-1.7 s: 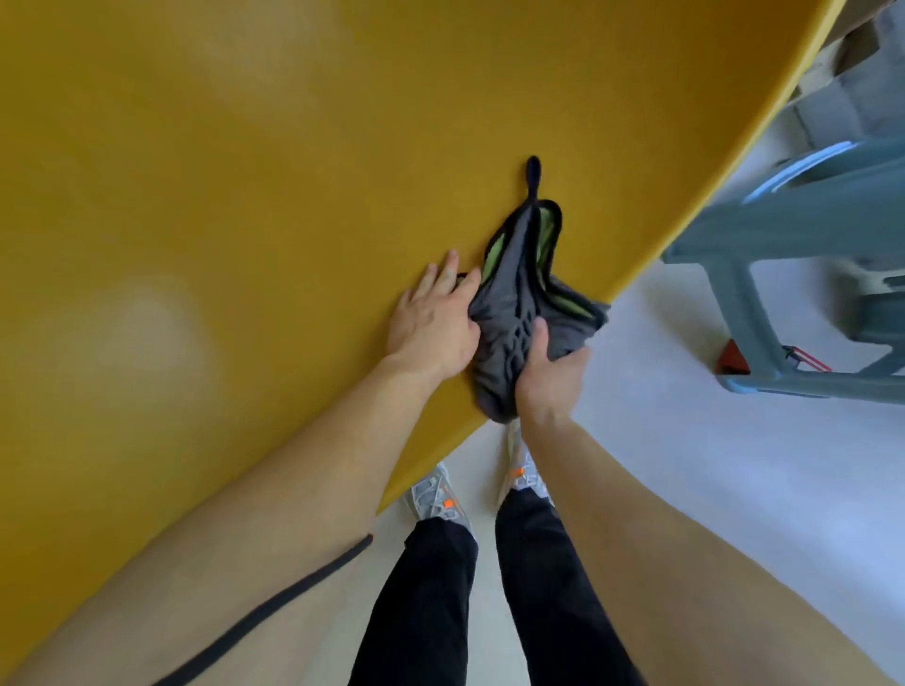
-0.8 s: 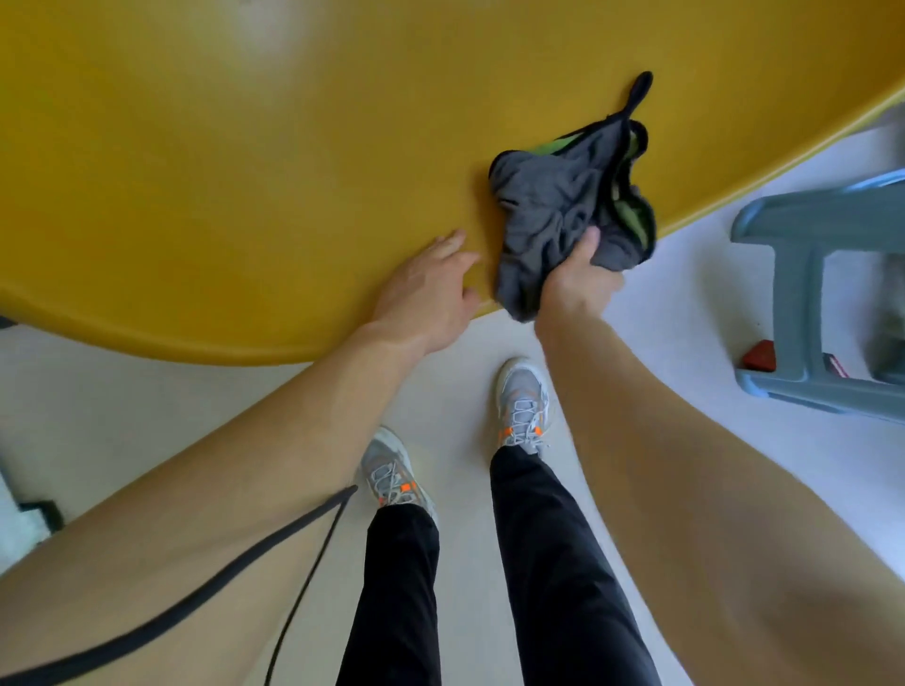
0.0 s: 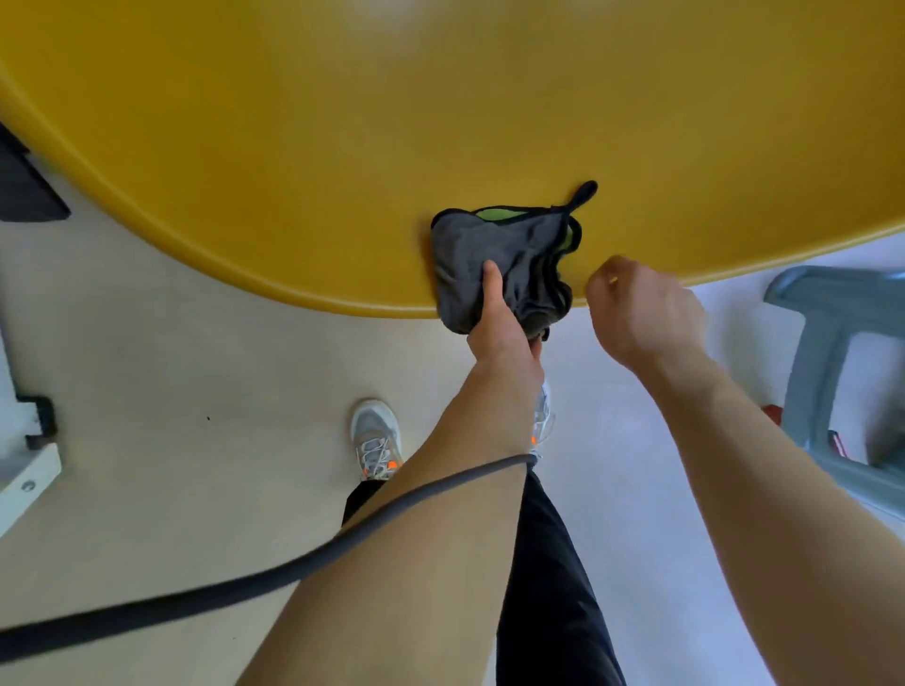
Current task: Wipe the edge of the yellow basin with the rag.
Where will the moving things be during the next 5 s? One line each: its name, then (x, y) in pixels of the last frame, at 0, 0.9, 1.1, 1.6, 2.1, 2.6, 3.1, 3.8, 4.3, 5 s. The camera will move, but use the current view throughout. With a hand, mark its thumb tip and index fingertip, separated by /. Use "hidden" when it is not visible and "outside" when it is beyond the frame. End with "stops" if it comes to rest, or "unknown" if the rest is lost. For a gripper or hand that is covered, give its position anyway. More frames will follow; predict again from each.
gray and green rag: (506, 263) (449, 280) (323, 257) (199, 197) (97, 117) (73, 59) outside outside outside outside
left hand: (506, 255)/(516, 292) (439, 275)/(414, 302) (295, 242)/(275, 271) (137, 134)/(97, 134) (15, 17)/outside outside outside outside outside outside
right hand: (600, 284)/(602, 290) (560, 307)/(585, 252) (471, 319)/(490, 260) (418, 340)/(446, 275) (297, 292)/(336, 225) (306, 315)/(329, 228) (265, 296)/(345, 228) (246, 199)/(300, 207) (230, 222)/(298, 196) (235, 247)/(291, 212)

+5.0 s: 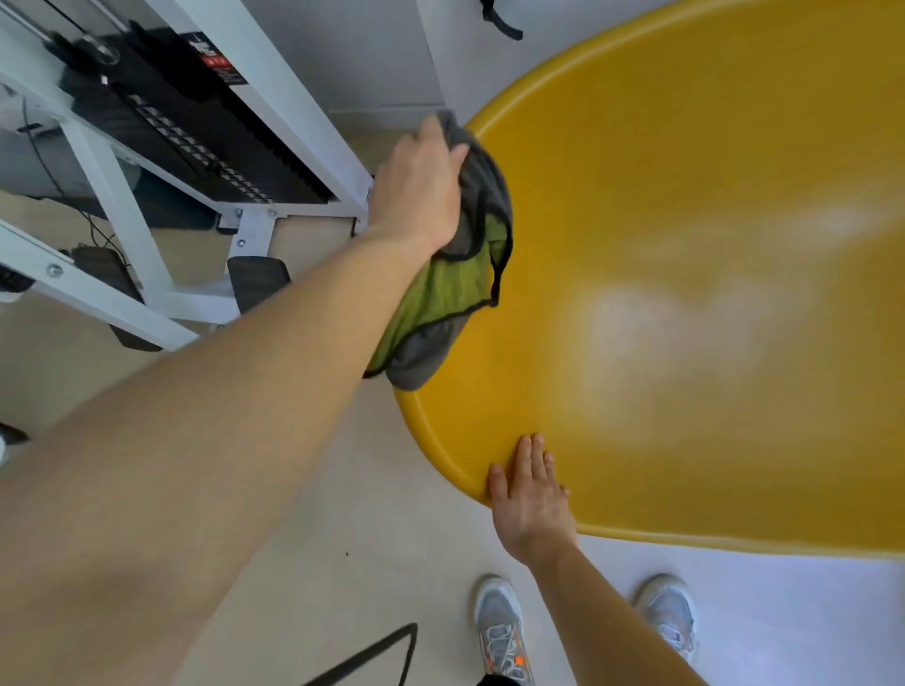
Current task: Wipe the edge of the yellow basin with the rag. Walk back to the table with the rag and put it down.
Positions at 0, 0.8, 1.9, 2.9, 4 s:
gray and green rag: (455, 262) (445, 425) hidden hidden hidden
left hand: (462, 138)/(437, 126) (412, 426)/(405, 431) unknown
right hand: (497, 464)/(527, 435) (496, 457)/(504, 445) unknown

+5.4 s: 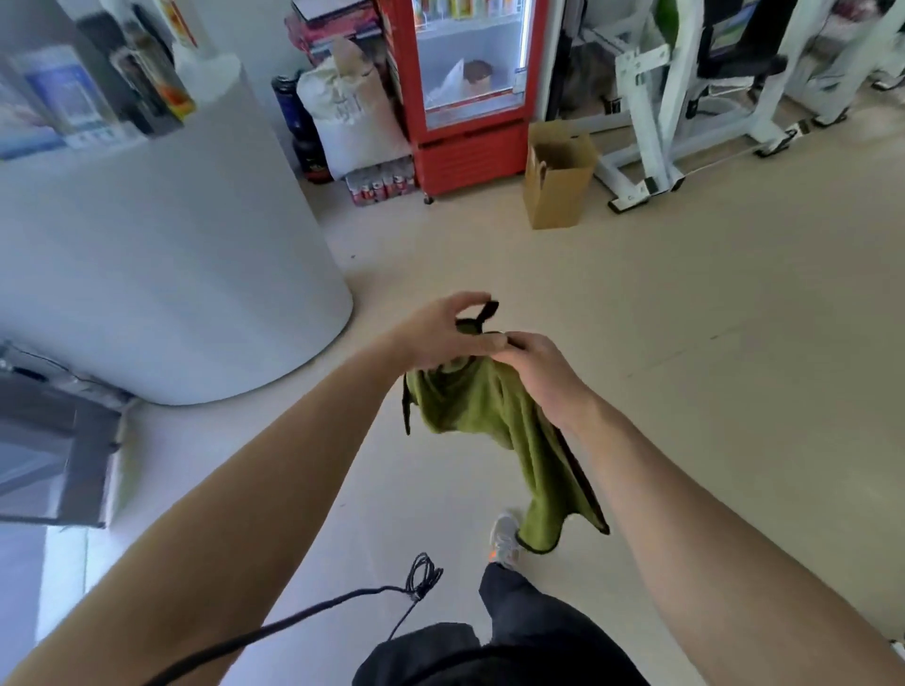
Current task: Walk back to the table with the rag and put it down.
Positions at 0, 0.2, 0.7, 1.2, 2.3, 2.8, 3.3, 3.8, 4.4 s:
gray and green rag: (502, 410) (498, 303) (383, 115) (371, 80) outside outside (311, 5) outside (296, 17)
left hand: (506, 329)/(493, 310) (486, 254)/(469, 277) (344, 26)/(356, 41) (319, 38)/(309, 37) (311, 21)/(304, 18) (279, 23)/(278, 28) outside outside outside/(278, 2)
right hand: (487, 345)/(476, 358) (471, 262)/(466, 271) (454, 178)/(456, 178) (396, 42)/(393, 40) outside outside outside outside outside/(291, 11)

